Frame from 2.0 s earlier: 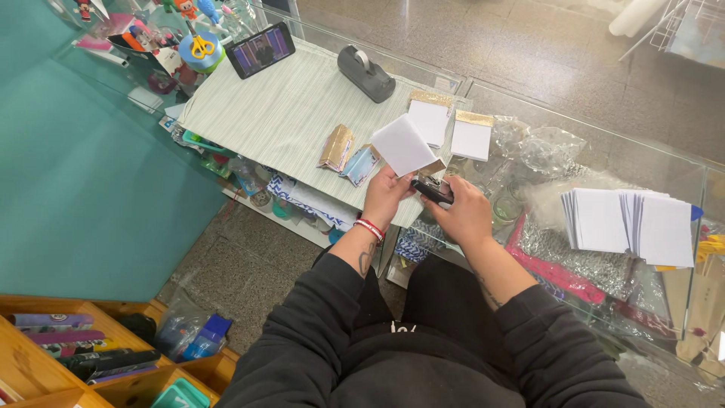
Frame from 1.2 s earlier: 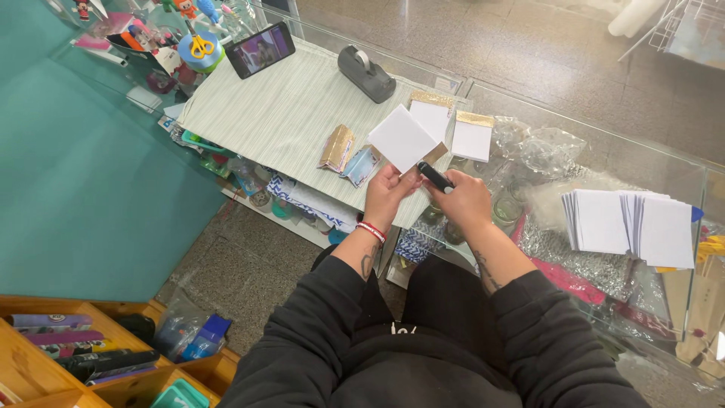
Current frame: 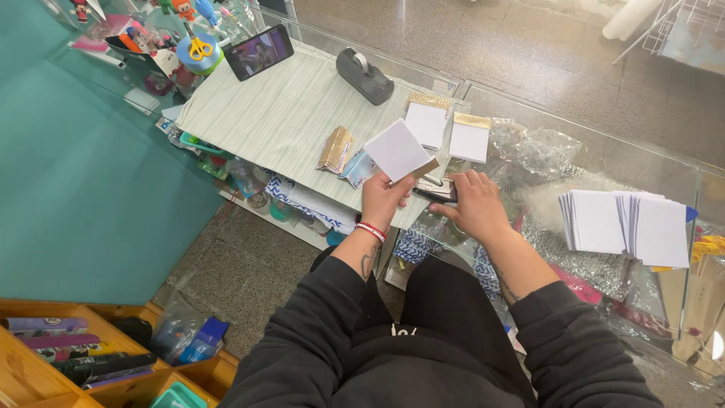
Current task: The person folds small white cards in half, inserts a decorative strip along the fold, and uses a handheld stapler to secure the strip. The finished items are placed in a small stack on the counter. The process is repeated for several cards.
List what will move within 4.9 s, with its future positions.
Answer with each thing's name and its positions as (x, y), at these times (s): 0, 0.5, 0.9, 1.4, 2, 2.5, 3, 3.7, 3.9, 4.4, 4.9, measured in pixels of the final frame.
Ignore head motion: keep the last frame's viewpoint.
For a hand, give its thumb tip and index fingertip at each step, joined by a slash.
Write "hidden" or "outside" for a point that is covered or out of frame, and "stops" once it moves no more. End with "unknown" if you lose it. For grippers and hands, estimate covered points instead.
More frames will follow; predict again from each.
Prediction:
metal plier stapler: (437, 190) (437, 193) (455, 190) stops
white cards with gold strip: (399, 152) (406, 153) (420, 166) (419, 177) (478, 136) (470, 139) stops
small bunch of white cards: (597, 221) (597, 221) (597, 221) (597, 221) (597, 221) (597, 221) (597, 221) (597, 221) (597, 221) (602, 201) (603, 203)
left hand: (415, 179)/(409, 176) (415, 182)/(408, 178) (414, 183)/(411, 173) (416, 185)/(416, 170) (412, 185)/(417, 177) (413, 186)/(418, 180) (423, 201)/(430, 196) stops
right hand: (432, 209)/(451, 181) (432, 208)/(451, 173) (431, 184)/(425, 160) (441, 176)/(434, 174) (486, 137)/(490, 136) (475, 144)/(496, 141) (479, 174)/(495, 161) (573, 219)/(596, 208) (582, 218)/(598, 206) (580, 213)/(587, 208) (591, 217)/(607, 199)

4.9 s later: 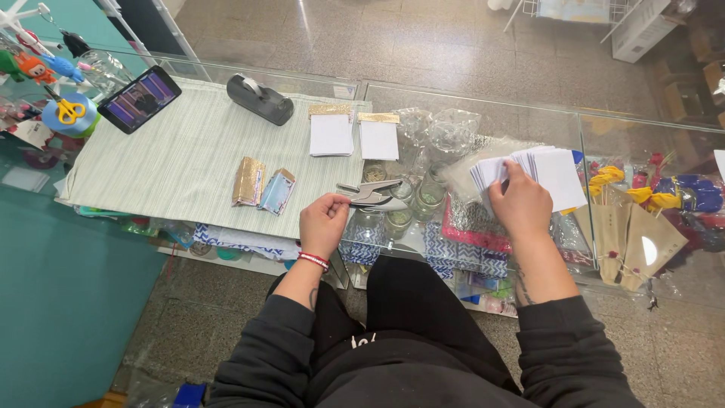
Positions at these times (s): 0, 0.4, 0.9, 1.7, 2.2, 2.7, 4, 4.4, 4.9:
small bunch of white cards: (498, 170) (507, 167) (445, 155) (313, 195) (313, 198) (324, 194) stops
left hand: (344, 208)/(350, 204) (343, 208)/(348, 205) (350, 202)/(353, 196) (307, 191)/(313, 188) (317, 192)/(319, 189) (320, 199)/(316, 186) (298, 191)/(308, 186) (305, 193)/(314, 189) (307, 189)/(316, 191)
right hand: (497, 184)/(506, 163) (501, 193)/(523, 151) (452, 178)/(449, 141) (355, 208)/(350, 173) (334, 211)/(335, 172) (343, 197)/(342, 192) (338, 204)/(330, 196) (338, 203)/(335, 188) (338, 202)/(328, 190)

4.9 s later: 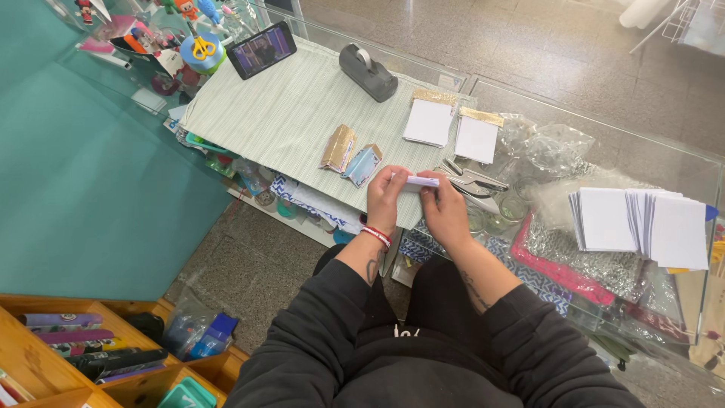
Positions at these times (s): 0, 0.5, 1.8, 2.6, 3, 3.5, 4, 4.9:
small bunch of white cards: (418, 181) (421, 179) (426, 171) (419, 178) (419, 176) (416, 186) (423, 161) (442, 190)
blue decorative strip: (361, 165) (361, 165) (361, 165) (365, 161) (383, 142) (420, 169) (397, 153) (417, 182)
left hand: (402, 169)/(408, 174) (401, 170)/(413, 165) (395, 170)/(395, 164) (358, 170)/(356, 165) (372, 148)/(368, 144) (413, 167)/(416, 159) (399, 149)/(396, 147) (424, 171)/(424, 172)
right hand: (426, 190)/(419, 176) (435, 187)/(429, 181) (442, 182)/(438, 181) (432, 182)/(430, 182) (434, 185)/(430, 181) (432, 186)/(428, 181) (426, 186)/(450, 157) (404, 210)/(431, 159)

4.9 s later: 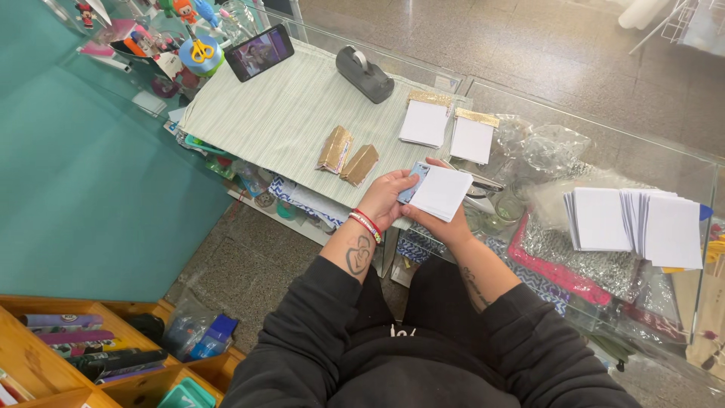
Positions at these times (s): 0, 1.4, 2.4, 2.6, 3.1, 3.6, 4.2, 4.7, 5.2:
metal plier stapler: (481, 188) (481, 188) (481, 188) (481, 188) (481, 188) (481, 188) (446, 191) (432, 193) (415, 187)
small bunch of white cards: (438, 192) (432, 158) (424, 164) (424, 164) (422, 164) (413, 157) (406, 151) (392, 144) (388, 143)
blue decorative strip: (413, 184) (427, 183) (417, 190) (416, 190) (417, 192) (419, 184) (415, 177) (407, 169) (406, 165)
left hand: (421, 173)/(421, 174) (432, 196)/(436, 182) (416, 187)/(415, 184) (418, 186)/(415, 181) (418, 188)/(417, 183) (414, 181)/(412, 178) (409, 176)/(407, 171) (401, 168)/(398, 163) (399, 166)/(396, 160)
right hand: (400, 211)/(427, 161) (440, 178)/(430, 183) (437, 178)/(428, 185) (435, 177)/(427, 186) (440, 180)/(433, 192) (451, 185)/(457, 170) (444, 200)/(469, 169) (434, 205)/(451, 182) (419, 199)/(430, 181)

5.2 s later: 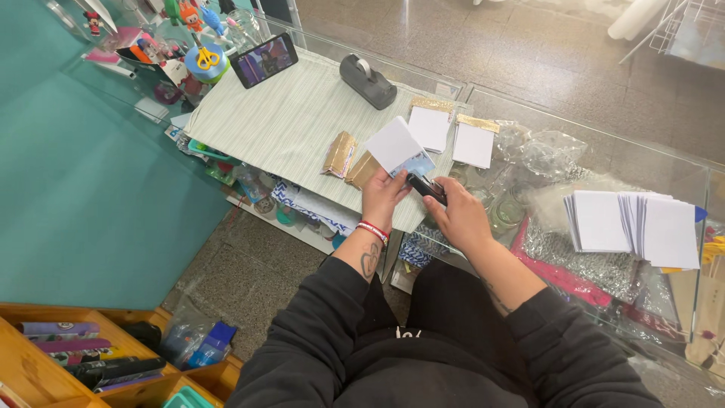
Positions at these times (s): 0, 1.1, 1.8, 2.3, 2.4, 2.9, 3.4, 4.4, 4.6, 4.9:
metal plier stapler: (428, 187) (426, 182) (432, 193) (434, 198) (434, 198) (461, 190) stops
small bunch of white cards: (395, 146) (393, 145) (385, 145) (403, 150) (403, 151) (409, 182) (414, 173) (470, 144) stops
blue decorative strip: (413, 168) (413, 165) (404, 166) (414, 173) (414, 172) hidden hidden (474, 123) stops
left hand: (407, 168)/(403, 163) (407, 172)/(404, 167) (400, 170)/(399, 166) (414, 178)/(407, 177) (410, 179)/(405, 178) (411, 180)/(410, 173) (415, 179)/(416, 167) (423, 189)/(423, 177) (429, 201)/(434, 183) (430, 199)/(432, 189)
right hand: (426, 200)/(436, 184) (418, 194)/(437, 196) (427, 209)/(444, 187) (429, 215)/(445, 185) (430, 217)/(444, 180) (416, 174)/(410, 171) (433, 179)/(427, 164) (484, 141)/(495, 141) (487, 149)/(492, 147) (487, 176)/(492, 174)

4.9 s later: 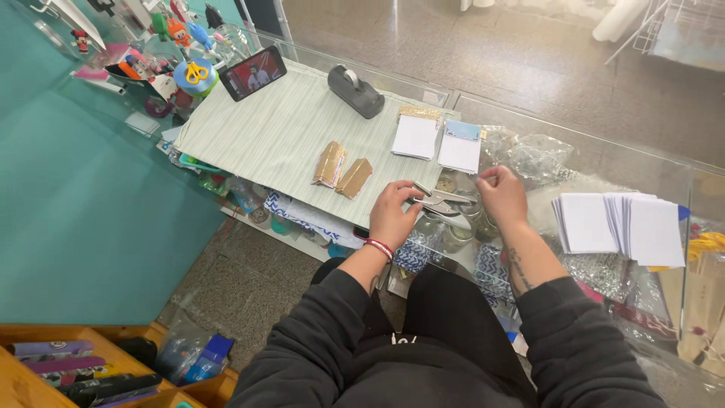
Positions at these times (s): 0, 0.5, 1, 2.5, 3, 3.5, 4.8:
small bunch of white cards: (588, 223) (588, 223) (588, 223) (612, 211) (525, 174) (400, 181) (414, 194)
left hand: (420, 208)/(421, 198) (416, 202)/(420, 197) (413, 204)/(418, 202) (413, 202)/(422, 200) (421, 203)/(422, 199) (395, 191)/(400, 194) (400, 192)/(404, 185)
right hand: (476, 183)/(480, 181) (506, 223)/(507, 220) (564, 230)/(590, 217) (599, 238)/(630, 196) (529, 206)/(541, 164) (404, 221)/(400, 185) (428, 204)/(427, 206)

